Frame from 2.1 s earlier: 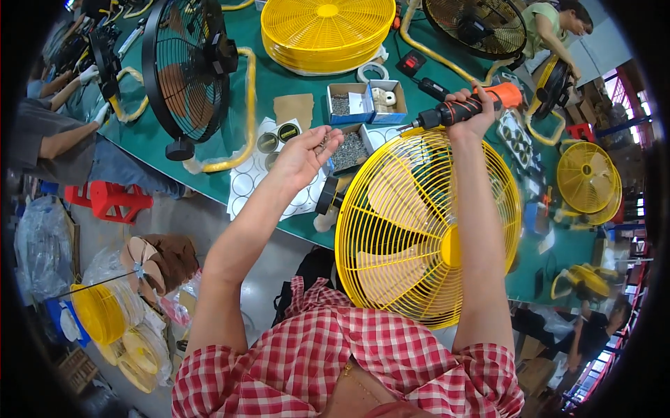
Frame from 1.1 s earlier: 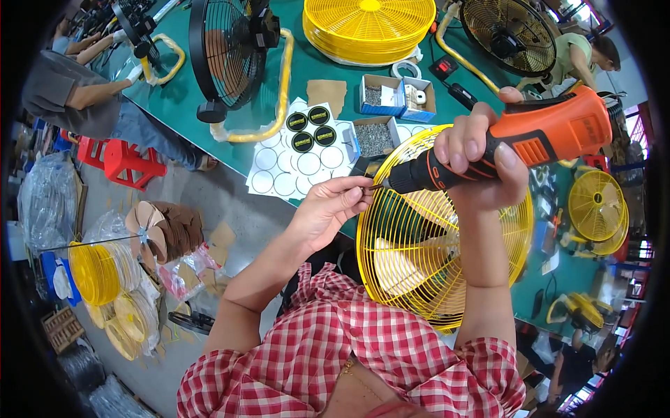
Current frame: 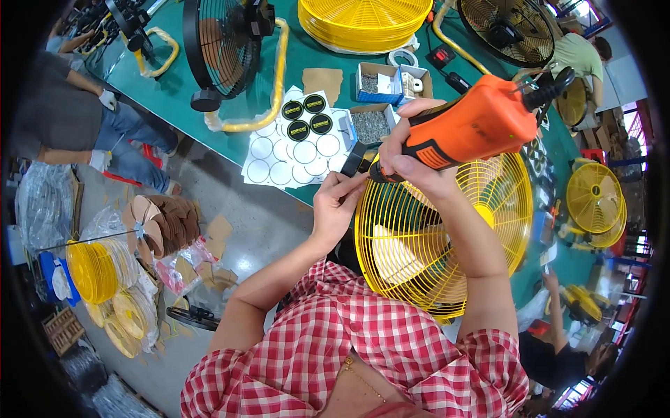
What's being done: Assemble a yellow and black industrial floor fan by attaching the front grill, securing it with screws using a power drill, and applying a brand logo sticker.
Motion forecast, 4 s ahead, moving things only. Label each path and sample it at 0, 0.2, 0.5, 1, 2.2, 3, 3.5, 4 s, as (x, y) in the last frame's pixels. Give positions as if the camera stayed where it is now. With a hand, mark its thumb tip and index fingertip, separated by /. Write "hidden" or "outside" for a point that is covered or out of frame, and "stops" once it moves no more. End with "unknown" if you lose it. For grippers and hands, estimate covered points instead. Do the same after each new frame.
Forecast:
orange and black power drill: (459, 132) (448, 146) (445, 179) (466, 156) (412, 260) (371, 281) (499, 308) (485, 329)
small metal screw: hidden hidden (335, 181) (356, 202) (351, 273) hidden hidden hidden
left hand: (362, 189)/(364, 174) (359, 191)/(361, 176) (320, 189)/(330, 182) (334, 206)/(345, 205) (348, 261)/(349, 254) (363, 264)/(360, 256) (366, 284)/(372, 280) (399, 287)/(406, 287)
right hand: (392, 160)/(402, 109) (378, 175)/(384, 128) (374, 187)/(374, 158) (430, 192)/(428, 118) (365, 287)/(359, 253) (343, 295)/(327, 289) (498, 324)/(532, 294) (477, 343)/(504, 320)

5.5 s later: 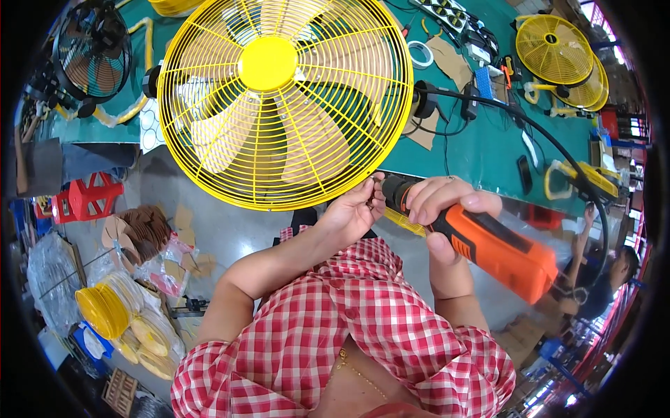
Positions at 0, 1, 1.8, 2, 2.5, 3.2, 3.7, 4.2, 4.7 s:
orange and black power drill: (476, 237) (448, 223) (574, 145) (578, 128) (572, 125) (586, 137) (547, 128) (532, 117) (525, 107)
small metal screw: hidden hidden hidden (397, 156) (405, 136) (459, 104) hidden hidden hidden
left hand: (370, 180)/(380, 177) (353, 194)/(357, 192) (362, 185)/(373, 191) (366, 159)/(385, 163) (388, 127)/(394, 133) (424, 112)/(423, 113) (407, 96)/(407, 99) (435, 67)/(439, 54) (411, 19)/(419, 34)
right hand: (426, 240)/(471, 202) (386, 220)/(412, 180) (560, 142)/(580, 93) (579, 129)/(592, 84) (584, 150)/(589, 78) (589, 152)/(601, 96) (500, 104)/(534, 73) (468, 91)/(500, 56) (440, 87)/(464, 45)

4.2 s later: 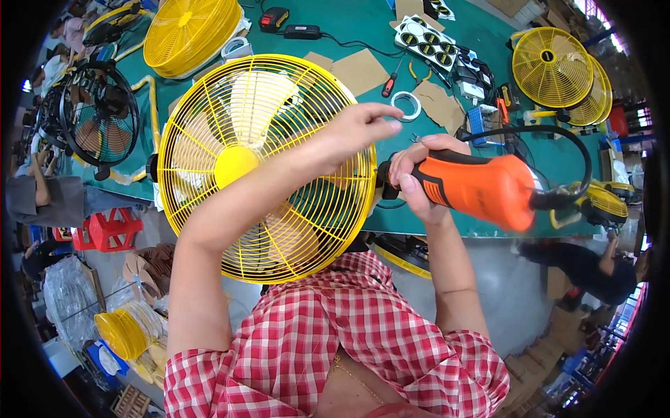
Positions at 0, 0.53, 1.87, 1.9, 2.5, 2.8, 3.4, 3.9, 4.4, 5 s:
orange and black power drill: (466, 185) (455, 179) (540, 128) (540, 111) (432, 8) (409, 8) (355, 33) (477, 80) (412, 132) (412, 132)
small metal screw: hidden hidden (347, 139) (346, 132) (340, 73) hidden hidden hidden hidden hidden
left hand: (390, 137)/(396, 120) (362, 101)/(371, 112) (335, 136)/(342, 131) (336, 128)/(341, 121) (323, 77)/(340, 80) (327, 73)/(338, 76) (312, 61)/(298, 71) (208, 43)/(223, 32) (129, 176)/(133, 165) (171, 100)/(182, 103)
right hand: (402, 174)/(429, 141) (377, 176)/(394, 139) (533, 160)/(545, 90) (532, 146)/(543, 78) (367, 34)/(384, 1) (341, 41)/(355, 1) (311, 72)/(308, 36) (451, 79)/(461, 71) (440, 124)/(449, 118) (343, 127)/(343, 116)

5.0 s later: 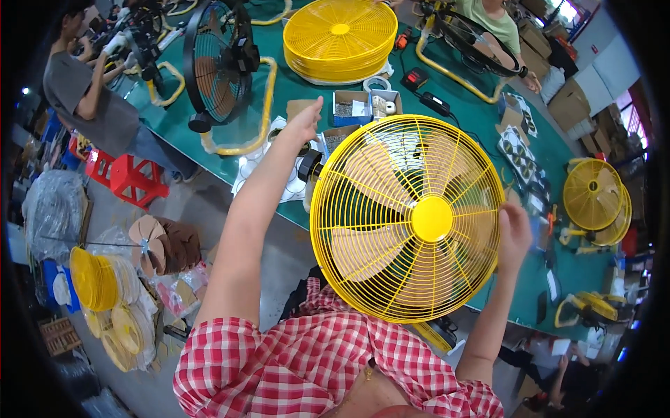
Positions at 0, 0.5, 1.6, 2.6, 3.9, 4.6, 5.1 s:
white sheet of round stickers: (276, 136) (287, 148) (273, 110) (295, 146) (286, 141) stops
round black KORICHI logo sticker: hidden (304, 150) (310, 140) (437, 176) (379, 246) (405, 246) (410, 224)
left hand: (321, 100)/(321, 108) (283, 154)/(257, 150) (273, 143)/(276, 139) (274, 144)/(259, 138) (392, 254)/(392, 246) (396, 245)/(395, 239) (400, 220)/(396, 219)
right hand: (505, 214)/(506, 206) (448, 242)/(451, 235) (290, 150)/(292, 135) (438, 177)/(442, 174) (418, 271)/(422, 266) (435, 263)/(432, 262) (435, 237)/(432, 238)

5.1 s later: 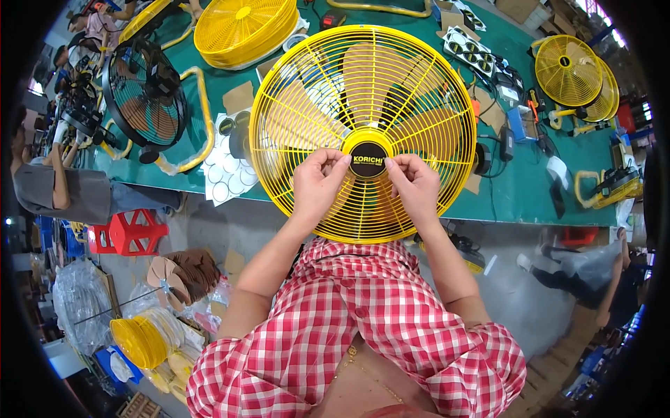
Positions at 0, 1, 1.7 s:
yellow and black floor fan: (363, 136) (363, 136) (366, 152)
left hand: (346, 160)/(343, 161) (370, 197)/(357, 191) (353, 216)/(355, 214)
right hand: (390, 163)/(390, 166) (411, 145)/(426, 162) (515, 106)/(512, 114)

